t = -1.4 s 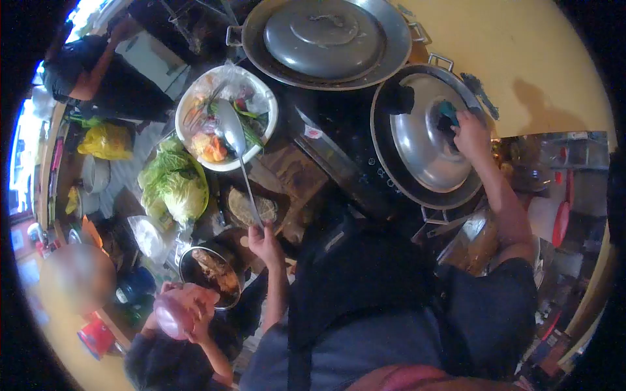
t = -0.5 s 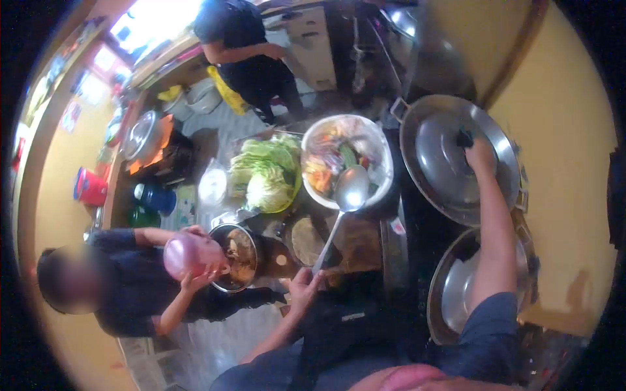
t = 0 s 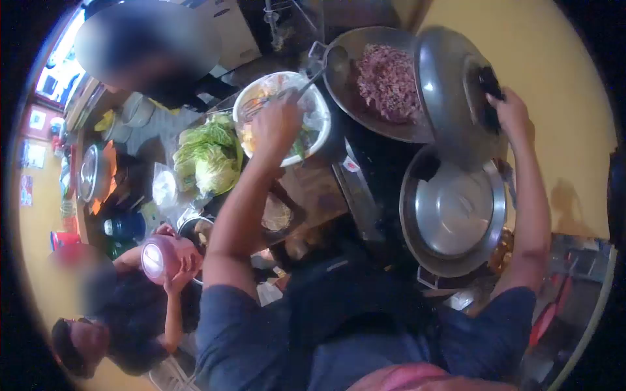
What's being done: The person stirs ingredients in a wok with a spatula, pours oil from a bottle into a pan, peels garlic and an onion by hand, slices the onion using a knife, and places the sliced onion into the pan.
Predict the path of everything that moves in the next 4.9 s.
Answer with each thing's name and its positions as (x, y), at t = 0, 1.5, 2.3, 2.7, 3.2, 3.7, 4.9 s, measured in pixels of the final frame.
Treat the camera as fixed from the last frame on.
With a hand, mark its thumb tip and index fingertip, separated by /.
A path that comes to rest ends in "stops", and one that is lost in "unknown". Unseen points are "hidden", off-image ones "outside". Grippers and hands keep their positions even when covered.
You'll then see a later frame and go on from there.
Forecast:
metal ladle: (315, 78) (391, 70) (366, 44) (379, 75) (390, 56) (404, 99) (365, 112)
large domed metal lid: (460, 98) (465, 195) stops
teal and black cloth: (489, 86) (486, 186) stops
left hand: (294, 106)/(295, 97) (363, 70)/(360, 64) (339, 50)/(339, 46) (350, 80)/(344, 76) (356, 59)/(359, 56) (374, 100)/(371, 92) (342, 110)/(334, 112)
right hand: (491, 96)/(496, 94) (483, 202)/(492, 195) stops

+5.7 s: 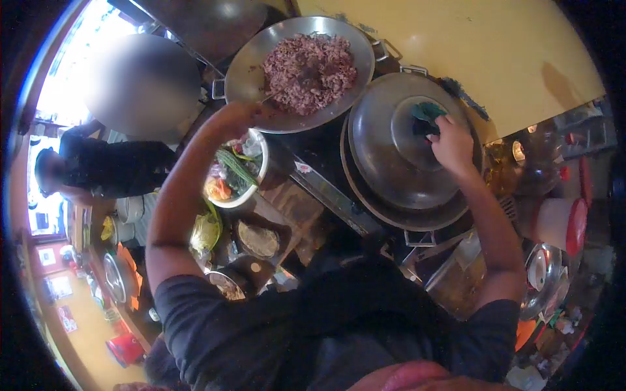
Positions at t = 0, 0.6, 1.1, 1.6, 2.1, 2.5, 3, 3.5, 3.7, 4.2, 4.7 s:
metal ladle: (286, 88) (322, 59) (294, 49) (317, 42) (319, 63) (288, 63) (272, 73) (250, 99) (255, 113) (236, 132) (274, 191)
large domed metal lid: (409, 143) (410, 141) (410, 141) (410, 141) (411, 140) (412, 141) (412, 141) (412, 143) (411, 142) (423, 131) (295, 61)
teal and black cloth: (426, 118) (426, 118) (426, 118) (427, 119) (428, 118) (428, 118) (428, 118) (428, 118) (429, 118) (444, 101) (294, 26)
left hand: (259, 121)/(264, 113) (305, 97)/(306, 95) (288, 78)/(285, 77) (312, 69)/(310, 56) (315, 84)/(312, 78) (276, 84)/(275, 77) (260, 99)/(260, 95) (246, 139)/(246, 121) (250, 163)/(246, 136) (246, 180)/(245, 166) (280, 239)/(271, 224)
right hand: (433, 137)/(439, 124) (431, 137)/(439, 125) (433, 136)/(439, 124) (433, 136)/(439, 123) (432, 137)/(440, 124) (434, 138)/(440, 123) (433, 136)/(439, 122) (433, 137)/(440, 121) (433, 136)/(441, 122) (447, 121)/(455, 102) (296, 33)/(298, 21)

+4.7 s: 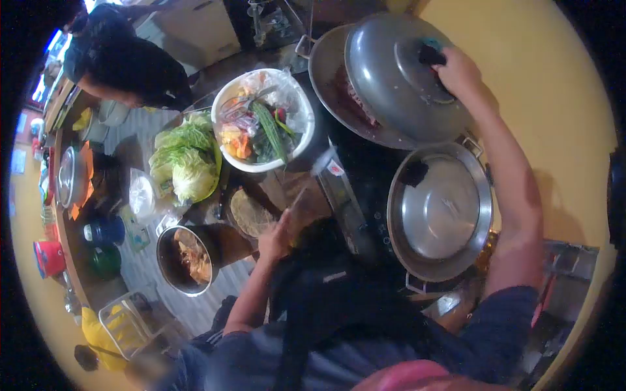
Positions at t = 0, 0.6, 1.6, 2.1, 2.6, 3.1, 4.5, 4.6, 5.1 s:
metal ladle: (308, 181) (325, 178) (315, 184) stops
large domed metal lid: (409, 80) (381, 80) (388, 84) stops
teal and black cloth: (431, 53) (392, 63) (449, 202) (452, 211) stops
left hand: (286, 230)/(288, 211) (289, 207)/(296, 188) (310, 255)/(313, 244) (304, 310)/(306, 302) (356, 315)/(360, 312) (414, 343)/(423, 346) unknown
right hand: (439, 65)/(444, 55) (399, 67)/(404, 60) (449, 223)/(467, 206) (363, 375)/(379, 367) (399, 388)/(405, 380) (412, 379)/(415, 375) (369, 379)/(371, 374) (375, 375)/(376, 370) (381, 377)/(382, 370)

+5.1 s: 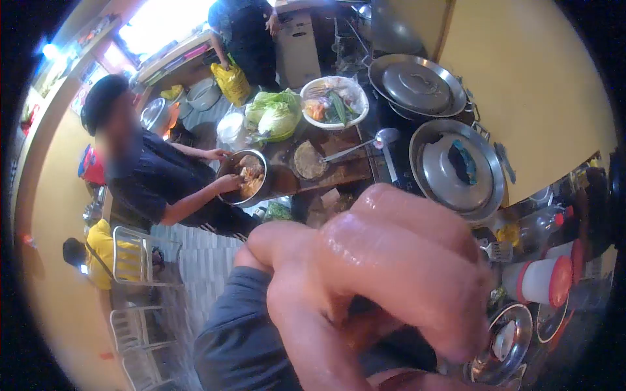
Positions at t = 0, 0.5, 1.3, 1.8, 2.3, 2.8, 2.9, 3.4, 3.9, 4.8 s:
round beige pot holder: (310, 160) (310, 160) (310, 160) (310, 157) (305, 160) (308, 154) (306, 152) (301, 148) (323, 143) (460, 128)
left hand: (443, 378)/(420, 327) (314, 125)/(317, 108) (318, 178)/(310, 165) (322, 171)/(309, 164) (319, 178)/(305, 171) (316, 165)/(304, 167) (314, 162)/(302, 165) (303, 150)/(296, 154) (316, 153)/(311, 150) (345, 135)/(347, 134)
right hand: (395, 263)/(397, 259) (400, 261)/(403, 256) (398, 191)/(402, 188) (390, 170)/(392, 169) (394, 167)/(396, 168) (401, 174)/(403, 174) (400, 171)/(403, 170) (373, 168)/(374, 168) (362, 167)/(363, 165) (458, 139)/(471, 134)

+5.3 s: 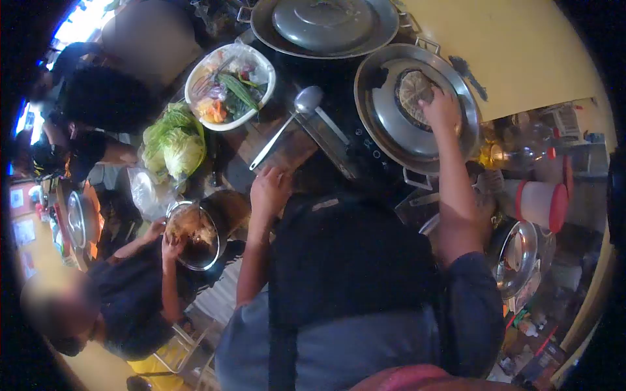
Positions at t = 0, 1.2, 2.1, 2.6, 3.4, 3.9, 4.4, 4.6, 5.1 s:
smaller shiny metal lid: (411, 108) (411, 108) (411, 108) (415, 107) (373, 20) (322, 20) stops
teal and black cloth: (427, 99) (427, 99) (427, 99) (422, 90) (398, 3) outside (329, 4) stops
round beige pot holder: (416, 97) (439, 101) (333, 155) (233, 176) stops
left hand: (286, 175)/(285, 171) (286, 176)/(285, 172) (315, 152)/(311, 137) (250, 189)/(245, 178) (269, 181)/(264, 174) (272, 213)/(266, 207) (272, 207)/(270, 199) (281, 203)/(277, 195) (321, 226)/(317, 216)
right hand: (422, 103)/(435, 88) (452, 93)/(455, 90) (358, 141)/(360, 127) (431, 105)/(434, 90) outside (330, 0)/outside (335, 2)/outside (384, 32)/(383, 8) (569, 194)/(574, 188)

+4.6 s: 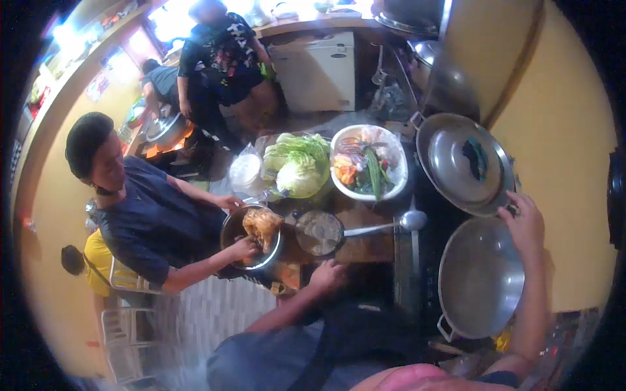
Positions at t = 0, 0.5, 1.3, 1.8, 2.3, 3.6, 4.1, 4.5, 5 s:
plastic bottle of cooking oil: (505, 340) (505, 340) (505, 340) (525, 369) (388, 330) (383, 307) (397, 298) (411, 281) (425, 263)
red bottle cap: (554, 350) (554, 350) (566, 354) hidden outside (493, 383) (497, 388) stops
left hand: (342, 277)/(344, 269) (359, 314)/(362, 305) (323, 334)/(326, 325) (397, 362)/(410, 341) (385, 385)/(371, 363) (412, 365)/(424, 333) (444, 352)/(443, 335) (458, 327)/(448, 320) (474, 305)/(465, 297)

